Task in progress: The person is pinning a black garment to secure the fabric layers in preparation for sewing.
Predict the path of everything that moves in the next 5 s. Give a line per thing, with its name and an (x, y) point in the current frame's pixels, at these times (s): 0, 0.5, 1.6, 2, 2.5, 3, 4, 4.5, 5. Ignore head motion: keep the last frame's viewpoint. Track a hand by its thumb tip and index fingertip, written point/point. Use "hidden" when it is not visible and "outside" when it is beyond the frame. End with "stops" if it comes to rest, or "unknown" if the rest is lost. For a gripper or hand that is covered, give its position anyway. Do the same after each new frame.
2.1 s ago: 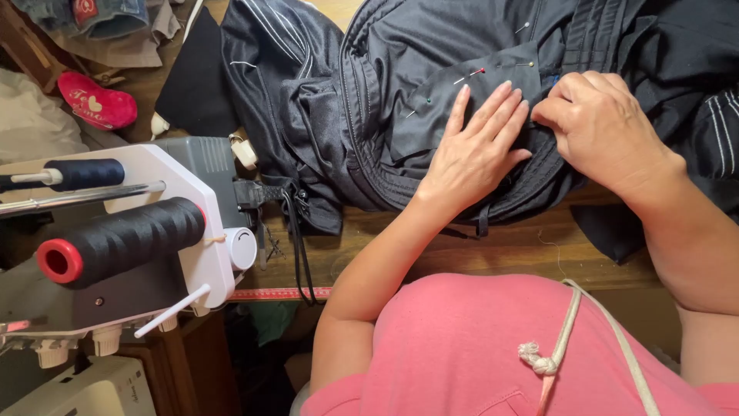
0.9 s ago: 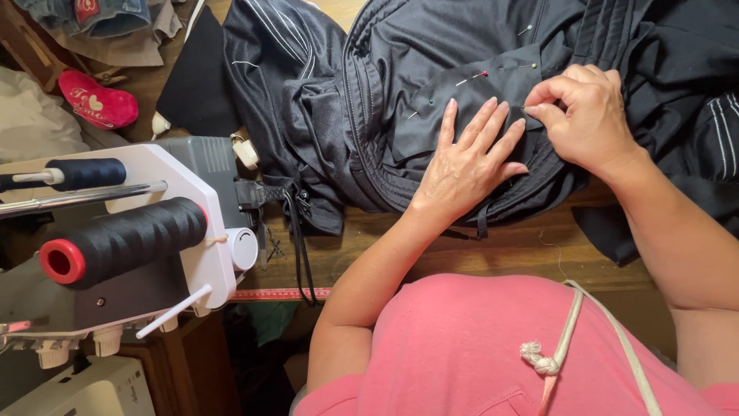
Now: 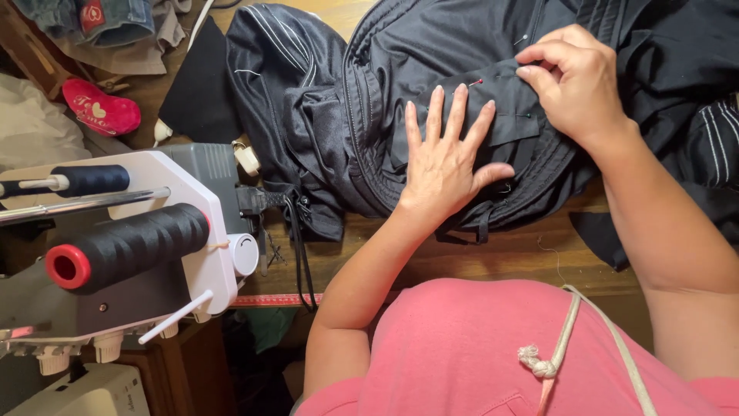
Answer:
white-headed pin: (522, 39) (522, 39) (522, 39) (522, 39) (522, 39) (522, 39) (520, 34) (527, 18) (522, 48)
left hand: (513, 171)/(491, 103) (489, 81)/(479, 66) (491, 78)/(489, 72) (492, 79)/(493, 70) (494, 72)/(479, 72) (493, 69)/(471, 71) (548, 127)/(518, 64) stops
right hand: (521, 66)/(519, 59) (513, 72)/(513, 54) (513, 71)/(514, 65) (508, 73)/(515, 64) (514, 66)/(527, 66) (513, 63)/(526, 60) (526, 40)/(530, 31) (538, 4)/(543, 8) (523, 33)/(533, 30)

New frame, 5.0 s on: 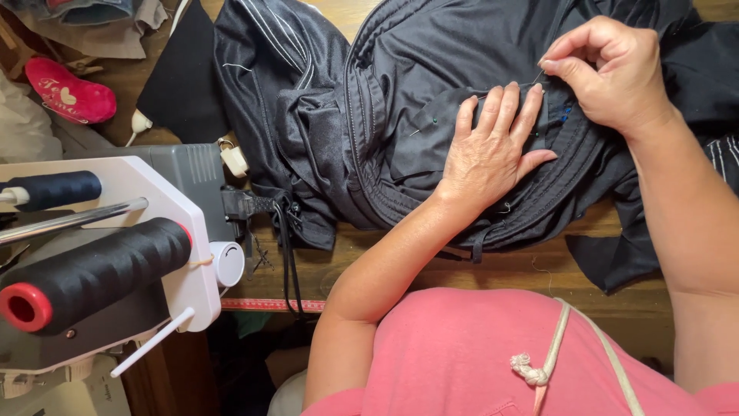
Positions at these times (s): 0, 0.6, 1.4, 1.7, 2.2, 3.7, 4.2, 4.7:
right hand: (541, 57)/(553, 56) (536, 63)/(546, 59) (585, 39)/(595, 41) (609, 40)/(629, 37) (576, 87)/(608, 80) outside/(624, 4) unknown

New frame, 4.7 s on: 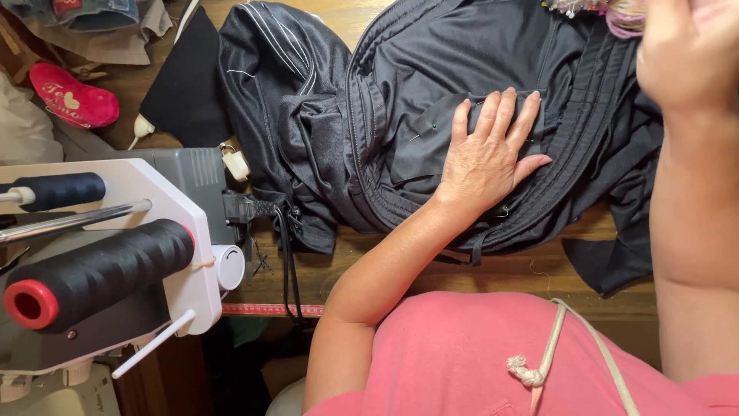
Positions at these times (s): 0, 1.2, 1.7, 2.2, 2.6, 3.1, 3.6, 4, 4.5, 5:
left hand: (549, 159)/(534, 98) (546, 156)/(530, 96) (546, 156)/(530, 95) (547, 156)/(530, 95) (547, 156)/(531, 95) (548, 173)/(527, 110) (542, 181)/(535, 111) (542, 181)/(540, 114) (472, 178)/(425, 121) (538, 196)/(523, 121)

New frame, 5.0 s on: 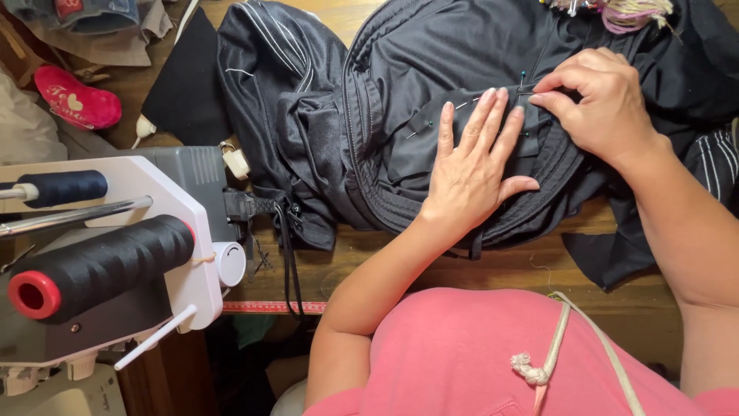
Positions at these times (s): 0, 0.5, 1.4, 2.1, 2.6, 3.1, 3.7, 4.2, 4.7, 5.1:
left hand: (537, 185)/(520, 109) (474, 119)/(456, 82) (458, 114)/(444, 83) (462, 104)/(459, 88) (462, 103)/(455, 101) (463, 100)/(452, 101) (464, 96)/(442, 105) (458, 88)/(458, 85) (468, 94)/(465, 98) (523, 148)/(484, 82)
right hand: (531, 90)/(542, 89) (528, 91)/(540, 86) (483, 96)/(485, 88) (480, 93)/(482, 85) (483, 89)/(485, 89) (486, 85)/(489, 89) (486, 84)/(493, 87) (500, 74)/(495, 68) (499, 82)/(498, 80) (500, 76)/(506, 73)

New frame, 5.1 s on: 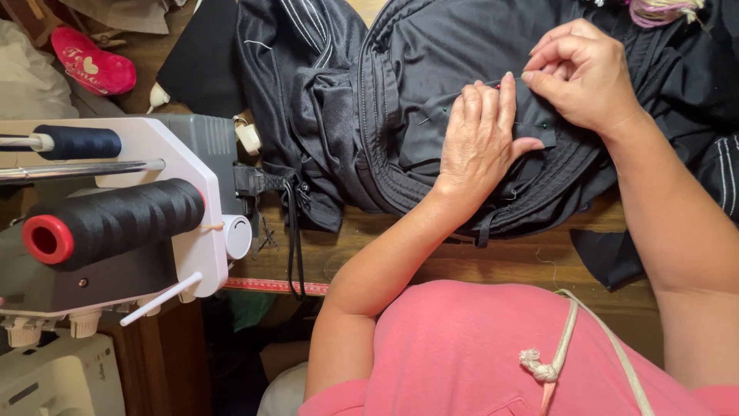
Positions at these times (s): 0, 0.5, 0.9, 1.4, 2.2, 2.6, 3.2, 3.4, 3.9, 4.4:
yellow-headed pin: hidden (551, 85) (562, 77) (546, 71) (520, 61) (516, 73) (514, 72) (510, 72) (512, 74) (512, 80)
left hand: (540, 146)/(507, 76) (542, 153)/(504, 76) (542, 152)/(505, 75) (542, 151)/(505, 76) (542, 152)/(503, 78) (542, 151)/(503, 78) (542, 151)/(503, 78) (541, 150)/(502, 78) (537, 163)/(507, 99) (532, 161)/(502, 99)
right hand: (523, 72)/(530, 68) (561, 84)/(566, 79) (569, 75)/(578, 68) (543, 33)/(542, 17) (524, 45)/(542, 64) (513, 54)/(523, 62) (507, 55)/(525, 57) (503, 57)/(514, 55) (504, 63)/(513, 56) (505, 68)/(512, 63)

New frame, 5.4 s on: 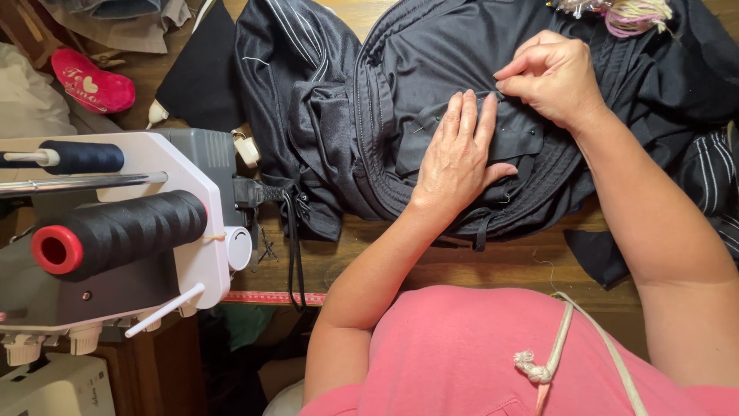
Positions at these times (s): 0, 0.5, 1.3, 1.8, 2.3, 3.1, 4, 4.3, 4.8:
left hand: (516, 173)/(491, 96) (526, 172)/(518, 105) (543, 170)/(508, 92) (543, 168)/(501, 89) (543, 167)/(506, 90) (542, 168)/(518, 94) (540, 171)/(528, 102) (472, 150)/(458, 107) (440, 135)/(422, 108)
right hand: (495, 83)/(497, 71) outside (585, 17)/(580, 45) (536, 64)/(544, 68) (537, 64)/(543, 66) (510, 65)/(519, 62) (509, 80)/(517, 73) (482, 83)/(481, 80) (461, 109)/(462, 96)

